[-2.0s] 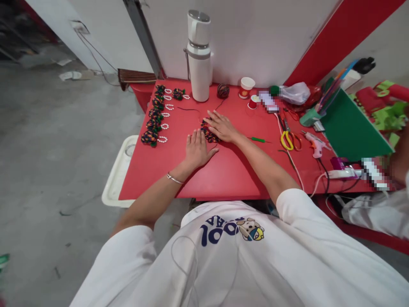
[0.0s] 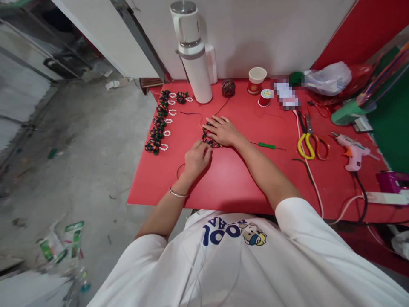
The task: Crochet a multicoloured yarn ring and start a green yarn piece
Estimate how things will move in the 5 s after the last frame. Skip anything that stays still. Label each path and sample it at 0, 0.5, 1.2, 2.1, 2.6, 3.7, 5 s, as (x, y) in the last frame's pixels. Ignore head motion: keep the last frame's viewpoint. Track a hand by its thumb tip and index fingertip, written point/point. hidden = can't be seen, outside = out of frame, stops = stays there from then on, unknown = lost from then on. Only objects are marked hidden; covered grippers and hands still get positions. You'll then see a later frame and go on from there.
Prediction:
multicoloured crocheted yarn ring: (212, 138) (213, 140) (215, 138) (218, 133) (214, 139) (213, 131) (214, 136)
left hand: (208, 148)/(209, 151) (201, 159)/(202, 160) (204, 167)/(208, 161) (211, 132)/(210, 136) (212, 131)/(210, 130) (211, 133)/(210, 127) (194, 121)/(198, 135)
right hand: (207, 134)/(202, 125) (208, 136)/(203, 126) (211, 135)/(206, 128) (217, 140)/(217, 141) (216, 139)/(216, 142) (213, 134)/(215, 138) (225, 119)/(226, 117)

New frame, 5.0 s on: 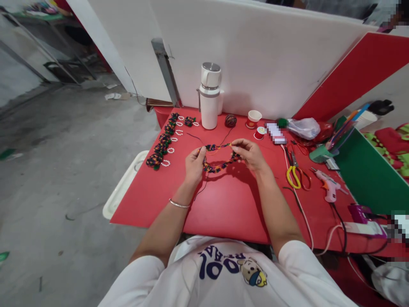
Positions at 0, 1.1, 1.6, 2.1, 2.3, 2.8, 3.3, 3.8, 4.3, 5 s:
multicoloured crocheted yarn ring: (220, 159) (230, 154) (238, 154) (232, 161) (226, 163) (226, 164) (228, 160) (232, 154) (231, 152) (228, 153)
left hand: (205, 144)/(205, 156) (215, 149)/(212, 157) (228, 168)/(222, 169) unknown
right hand: (233, 146)/(232, 145) (251, 141)/(250, 136) (256, 143)/(254, 134) (243, 151)/(238, 149) (231, 154)/(227, 153) (225, 156)/(222, 158) (222, 156)/(222, 150) (222, 158)/(219, 158) (220, 161)/(215, 155) (227, 155)/(220, 152)

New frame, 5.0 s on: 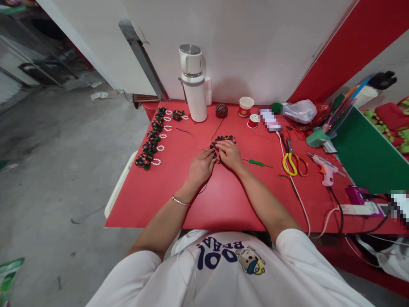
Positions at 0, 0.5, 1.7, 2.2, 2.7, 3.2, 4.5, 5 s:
left hand: (214, 158)/(217, 155) (213, 159)/(215, 156) (196, 136)/(195, 131) (206, 161)/(208, 155) (211, 156)/(210, 151) (210, 158)/(213, 161) (209, 156)/(212, 152) (211, 155)/(213, 153)
right hand: (220, 148)/(213, 145) (218, 145)/(214, 139) (216, 150)/(212, 144) (217, 149)/(214, 144) (217, 149)/(214, 144) (216, 150)/(213, 145) (212, 155)/(211, 156) (212, 157)/(212, 160)

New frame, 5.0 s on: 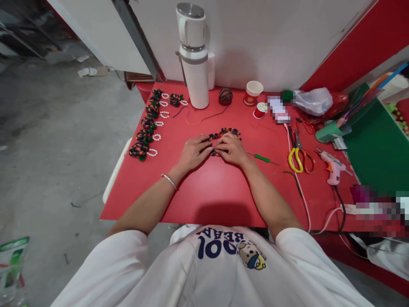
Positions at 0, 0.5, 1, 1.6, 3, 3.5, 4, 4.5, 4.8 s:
multicoloured crocheted yarn ring: (224, 137) (224, 137) (223, 138) (222, 139) (219, 144) (220, 142) (222, 139) stops
left hand: (212, 148)/(214, 144) (213, 152)/(215, 144) (206, 148)/(208, 149) (203, 149)/(206, 150) (199, 151)/(209, 150) (197, 150)/(207, 146) (210, 148)/(209, 141) stops
right hand: (214, 150)/(214, 152) (213, 148)/(209, 144) (213, 148)/(210, 147) (212, 148)/(209, 143) (221, 142)/(214, 142) (218, 152)/(211, 154) (213, 147)/(209, 145) stops

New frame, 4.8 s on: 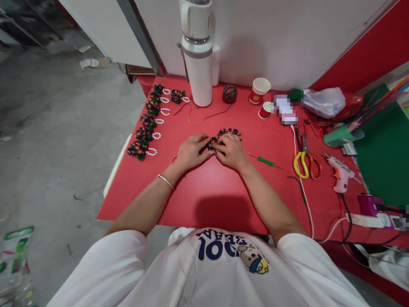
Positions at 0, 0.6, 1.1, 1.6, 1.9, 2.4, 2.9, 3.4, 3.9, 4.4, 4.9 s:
multicoloured crocheted yarn ring: (222, 138) (222, 139) (224, 142) (225, 141) (218, 140) (226, 140) (222, 138) (221, 137) (220, 137) (221, 132) (210, 134)
left hand: (213, 150)/(212, 139) (208, 146)/(212, 139) (205, 144)/(212, 139) (223, 164)/(224, 144) (221, 156)/(214, 136) (224, 151)/(223, 134) (220, 143)/(217, 129) (221, 146)/(216, 130) (219, 141)/(210, 123) (230, 139)/(223, 123) (237, 148)/(237, 131)
right hand: (215, 148)/(211, 148) (219, 149)/(212, 151) (255, 128)/(251, 117) (228, 137)/(224, 125) (216, 142)/(221, 128) (240, 133)/(235, 122) (223, 138)/(228, 126) (224, 140)/(229, 127) (234, 134)/(237, 120) (238, 136)/(238, 123) (244, 144)/(240, 130)

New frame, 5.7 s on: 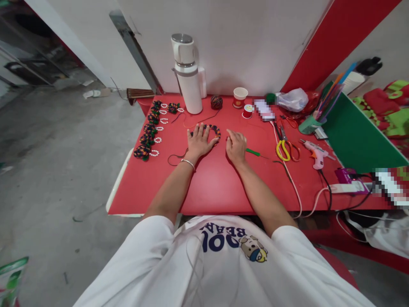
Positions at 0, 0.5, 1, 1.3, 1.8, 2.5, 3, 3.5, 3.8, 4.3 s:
multicoloured crocheted yarn ring: (207, 134) (198, 135) stops
thin sewing needle: hidden (241, 147) (242, 138) hidden hidden hidden hidden (241, 138) (241, 138) (243, 132)
left hand: (216, 138)/(209, 126) (231, 146)/(228, 136) (228, 133)/(229, 139) (227, 133)/(223, 142) (226, 135)/(222, 143) (226, 132)/(223, 141) (227, 134)/(226, 141) stops
right hand: (229, 137)/(225, 129) (247, 150)/(248, 144) (245, 138)/(244, 136) (227, 135)/(225, 135) (226, 137)/(223, 137) (227, 139)/(222, 137) (229, 138)/(223, 136) (244, 136)/(247, 140) (244, 136)/(245, 140) (243, 133)/(240, 132)

